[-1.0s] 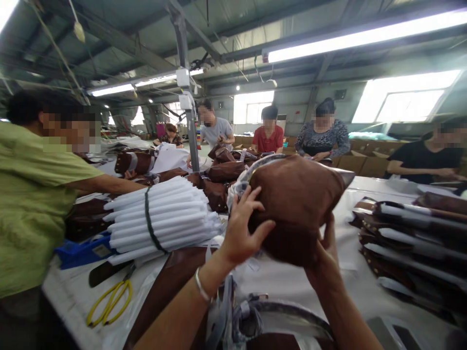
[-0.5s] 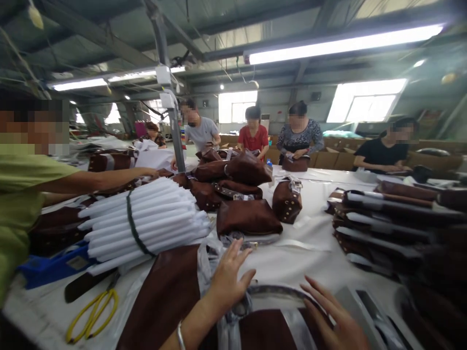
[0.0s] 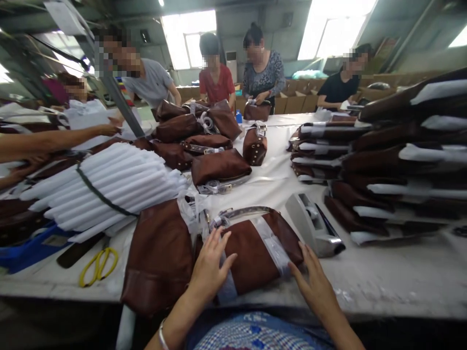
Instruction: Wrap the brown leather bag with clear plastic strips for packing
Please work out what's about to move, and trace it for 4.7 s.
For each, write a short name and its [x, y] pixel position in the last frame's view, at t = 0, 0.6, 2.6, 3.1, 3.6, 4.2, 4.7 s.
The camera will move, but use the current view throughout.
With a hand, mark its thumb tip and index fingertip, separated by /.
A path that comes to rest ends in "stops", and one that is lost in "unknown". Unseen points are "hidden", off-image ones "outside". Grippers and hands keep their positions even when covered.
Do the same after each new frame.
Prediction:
brown leather bag with plastic bands: [252, 253] [255, 253] [258, 247] [260, 249] [258, 241] [261, 245] [263, 245]
clear plastic strip: [225, 277] [225, 281] [217, 254] [218, 251] [226, 245] [228, 249] [229, 250]
left hand: [232, 254]/[230, 233] [229, 263]/[226, 242] [236, 222]/[235, 224] [204, 239]/[208, 230] [227, 248]/[222, 246] [230, 252]/[230, 255] [235, 252]/[230, 260]
right hand: [292, 262]/[300, 242] [291, 247]/[296, 240] unknown

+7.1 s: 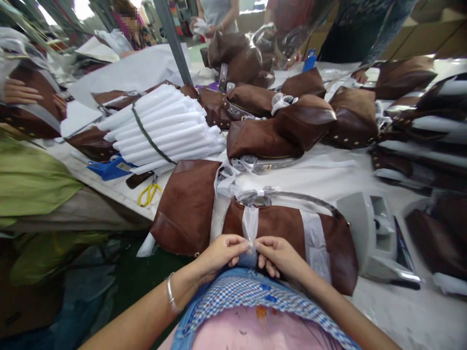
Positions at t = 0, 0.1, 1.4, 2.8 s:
clear plastic strip: [250, 237] [250, 238] [251, 234] [248, 254]
left hand: [252, 244]/[250, 251] [251, 244]/[249, 250] [251, 257]/[250, 257] [240, 278]/[250, 272]
right hand: [252, 243]/[251, 251] [251, 243]/[251, 249] [253, 246]/[258, 259] [262, 308]/[248, 299]

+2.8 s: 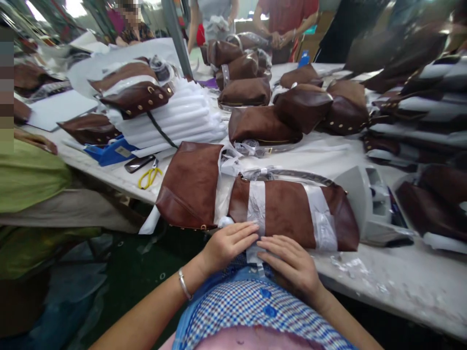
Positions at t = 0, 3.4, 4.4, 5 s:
clear plastic strip: [256, 219] [257, 203] stops
left hand: [249, 243]/[259, 235] [251, 179]/[259, 172] [255, 180]/[260, 181] [258, 179]/[262, 179]

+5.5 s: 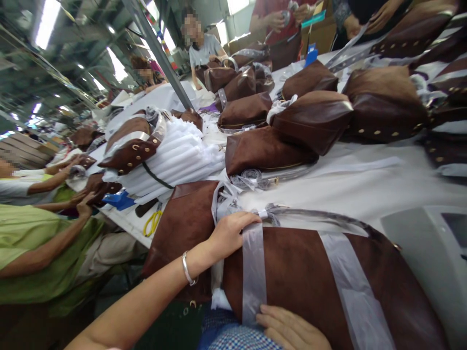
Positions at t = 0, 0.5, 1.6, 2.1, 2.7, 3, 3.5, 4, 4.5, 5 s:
brown leather bag with plastic bands: [314, 284] [319, 294] [303, 298] stops
clear plastic strip: [254, 272] [254, 284] [255, 314] [256, 324] [256, 333] [256, 331] [255, 331] [254, 337] [254, 339] [255, 333]
left hand: [252, 229]/[262, 222] [247, 269]/[264, 262] [247, 345]/[262, 338] [247, 349]/[260, 346] outside [249, 346]/outside [247, 344]/[255, 349] outside [253, 341]/[261, 339] [253, 330]/[264, 327]
right hand: [275, 341]/[258, 330] [274, 349]/[262, 339] outside outside outside outside outside outside outside outside

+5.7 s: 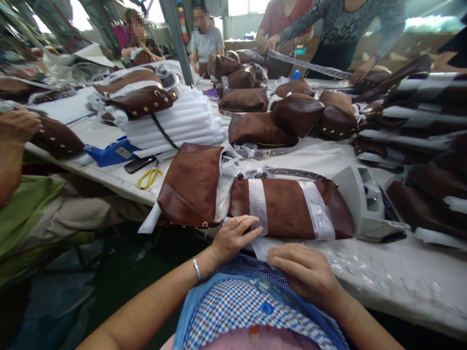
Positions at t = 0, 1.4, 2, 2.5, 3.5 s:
brown leather bag with plastic bands: [289, 208] [285, 205] [287, 205] [291, 206] [284, 194]
clear plastic strip: [258, 219] [256, 204] [257, 204] [257, 204] [257, 193]
left hand: [252, 234]/[262, 229] [253, 222]/[250, 201] [249, 214]/[247, 194] [247, 182]/[252, 177] [245, 181]/[249, 173]
right hand: [280, 266]/[269, 263] [260, 203]/[258, 191] [263, 205]/[258, 194] [266, 215]/[260, 195] [263, 179]/[263, 181]

